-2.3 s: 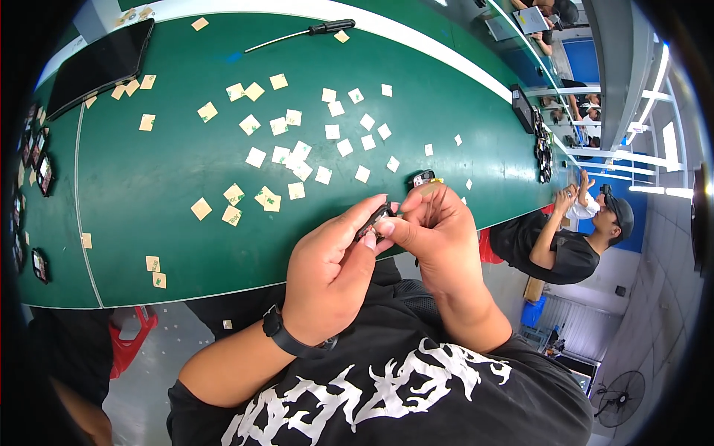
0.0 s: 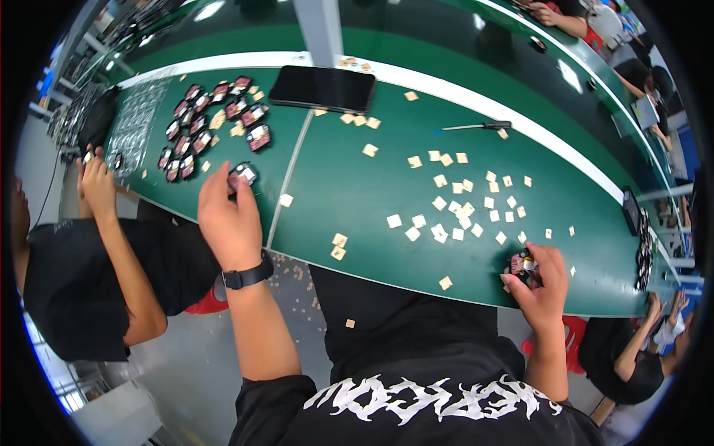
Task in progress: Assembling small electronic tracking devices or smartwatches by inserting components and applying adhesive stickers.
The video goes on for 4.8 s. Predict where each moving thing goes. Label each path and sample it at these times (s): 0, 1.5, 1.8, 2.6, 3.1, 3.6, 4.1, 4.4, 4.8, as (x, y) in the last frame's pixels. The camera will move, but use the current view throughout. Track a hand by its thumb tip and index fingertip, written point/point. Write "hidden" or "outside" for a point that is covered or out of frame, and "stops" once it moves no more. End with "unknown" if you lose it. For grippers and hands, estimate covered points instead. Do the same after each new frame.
black smartwatch casing: (522, 265) (464, 275) (465, 274) (455, 272) (456, 270) (459, 271) (456, 271) (455, 271) (433, 282)
metal tweezers: hidden (482, 282) (479, 283) (482, 294) (495, 294) (496, 284) (500, 263) (496, 261) hidden
left hand: (238, 180)/(223, 165) (451, 284)/(467, 257) (454, 283)/(468, 256) (450, 279)/(463, 258) (453, 277)/(464, 258) (453, 279)/(466, 255) (453, 274)/(464, 253) (454, 274)/(464, 254) (426, 257)/(435, 260)
right hand: (508, 280)/(529, 246) (492, 294)/(497, 287) (488, 293)/(494, 287) (467, 299)/(473, 275) (477, 293)/(474, 277) (470, 284)/(468, 276) (462, 269)/(475, 260) (461, 270)/(470, 267) (564, 259)/(561, 266)

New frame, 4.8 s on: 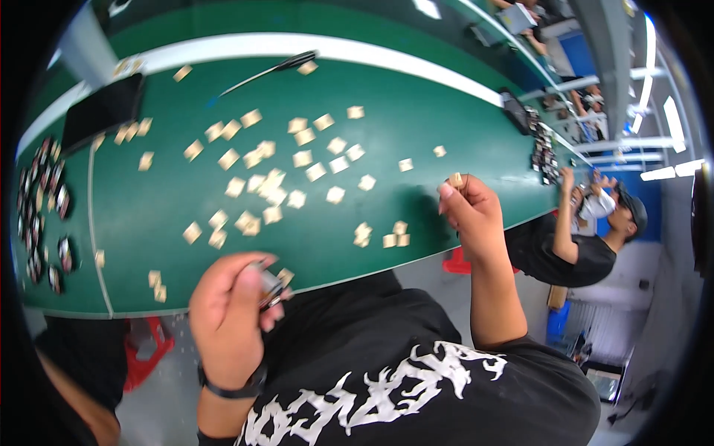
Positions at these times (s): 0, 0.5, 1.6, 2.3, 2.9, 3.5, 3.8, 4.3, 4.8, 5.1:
black smartwatch casing: (269, 288) (92, 256) (89, 241) stops
black smartwatch casing: hidden (536, 180) (334, 237) (331, 235) (320, 240) stops
metal tweezers: hidden hidden (396, 241) (344, 242) (359, 239) (378, 249) (374, 239) (366, 233) (372, 209) (366, 210)
left hand: (244, 265)/(263, 259) (84, 250)/(84, 245) (329, 247)/(321, 211) (313, 240)/(316, 216) (297, 233)/(314, 218) (315, 244)/(317, 214) (319, 244)/(322, 215) (315, 249)/(320, 218) stops
right hand: (443, 190)/(442, 199) (530, 174)/(542, 177) (389, 258)/(395, 236) (368, 260)/(368, 246) (359, 262)/(360, 244) (354, 261)/(352, 247) (342, 258)/(342, 255) (335, 246)/(341, 252) (331, 237)/(348, 228) (330, 240)/(344, 231)

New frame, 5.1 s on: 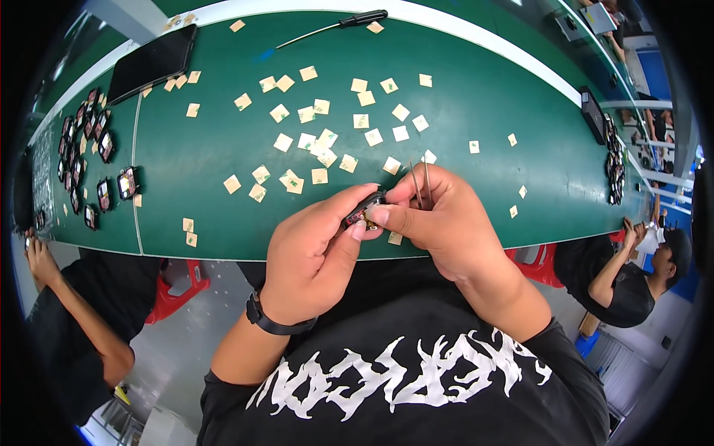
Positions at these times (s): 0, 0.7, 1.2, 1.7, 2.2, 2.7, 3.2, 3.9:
black smartwatch casing: (366, 209) (338, 191) (339, 191) (359, 204) (129, 236) (120, 232) (111, 227) (111, 227)
black smartwatch casing: hidden hidden hidden hidden hidden (598, 179) (388, 211) (359, 206)
metal tweezers: (422, 186) hidden hidden hidden hidden hidden (424, 275) (401, 235)
left hand: (359, 224)/(368, 187) (327, 194)/(341, 162) (348, 191)/(347, 167) (372, 215)/(372, 190) (132, 234)/(123, 219) (102, 229)/(83, 227) (393, 222)/(392, 170) (364, 212)/(366, 178)
right hand: (377, 212)/(394, 205) (479, 196)/(477, 198) (602, 192)/(612, 190) (610, 177)/(616, 166) (609, 175)/(610, 173) (596, 199)/(597, 186) (435, 245)/(431, 226) (392, 244)/(419, 226)

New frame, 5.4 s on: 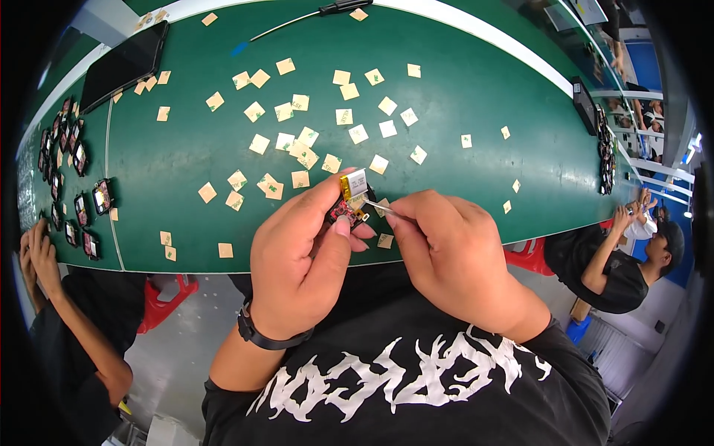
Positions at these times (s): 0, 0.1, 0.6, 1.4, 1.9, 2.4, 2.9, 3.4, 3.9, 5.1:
black smartwatch casing: (350, 207) (349, 207) (345, 210) (347, 210) (349, 205) (347, 210) (356, 219) (92, 238) hidden hidden
metal tweezers: (385, 207) (383, 208) (411, 201) (415, 241) (408, 221) (406, 182) (511, 161) (554, 154) (575, 151) (587, 143)
left hand: (339, 221)/(350, 173) (337, 219)/(348, 172) (341, 218)/(352, 180) (340, 218)/(342, 187) (344, 221)/(347, 192) (343, 227)/(344, 196) (366, 223)/(357, 193) (86, 243)/(74, 233) (68, 180)/(66, 185) (196, 252)/(158, 208)
right hand: (401, 222)/(407, 215) (398, 222)/(406, 213) (371, 214)/(373, 181) (388, 240)/(384, 217) (371, 224)/(370, 208) (353, 210)/(384, 189) (563, 153)/(565, 150) (583, 154)/(592, 147) (574, 156)/(581, 151) (592, 154)/(592, 151)

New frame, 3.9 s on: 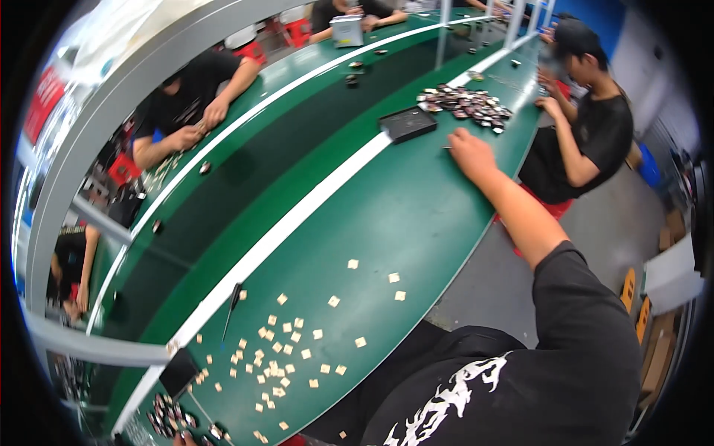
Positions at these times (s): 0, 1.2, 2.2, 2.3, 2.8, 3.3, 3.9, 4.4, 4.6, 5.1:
metal tweezers: (450, 148) (454, 122) (348, 344) (344, 346) (353, 350) (336, 351) (351, 344) (363, 351) (349, 356) (343, 364)
left hand: (184, 433)/(184, 437) (259, 428)/(238, 420) (320, 370)/(308, 362) (318, 370)/(307, 365) (316, 367)/(314, 363) (316, 370)/(318, 358) (314, 369)/(315, 352) (319, 371)/(314, 352) (319, 373)/(314, 352) (319, 372)/(319, 352)
right hand: (454, 151)/(453, 140) (465, 122)/(463, 120) (355, 347)/(347, 339) (351, 352)/(349, 344) (351, 366)/(363, 347) (345, 351)/(344, 347) (343, 357)/(362, 348) (368, 364)/(364, 346) (363, 350)/(349, 347) (358, 353)/(345, 351)

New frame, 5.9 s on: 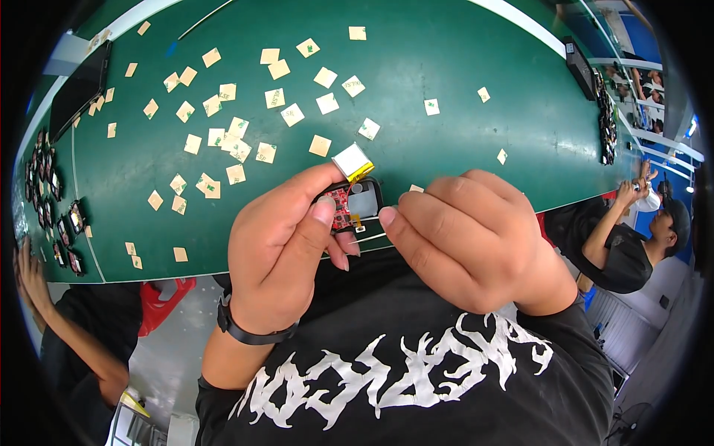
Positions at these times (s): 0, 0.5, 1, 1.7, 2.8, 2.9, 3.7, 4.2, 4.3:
black smartwatch casing: (351, 204) (352, 209) (351, 208) (356, 192) (346, 190) (345, 189) (356, 235) (62, 263) (62, 256)
metal tweezers: (376, 227) (372, 236) (411, 214) (428, 174) (422, 188) (422, 185) hidden hidden hidden
left hand: (322, 201)/(347, 171) (326, 201)/(350, 175) (345, 215)/(339, 166) (339, 209)/(347, 163) (339, 208)/(341, 177) (339, 208)/(341, 177) (352, 246)/(355, 225) (61, 265)/(58, 264) (60, 263)/(59, 261)
right hand: (415, 233)/(412, 219) (410, 240)/(399, 226) (444, 217)/(435, 196) (385, 196)/(395, 169) (366, 200)/(371, 187) (366, 199)/(375, 188) (570, 134)/(578, 127) (590, 122)/(590, 108) (595, 122)/(595, 106)

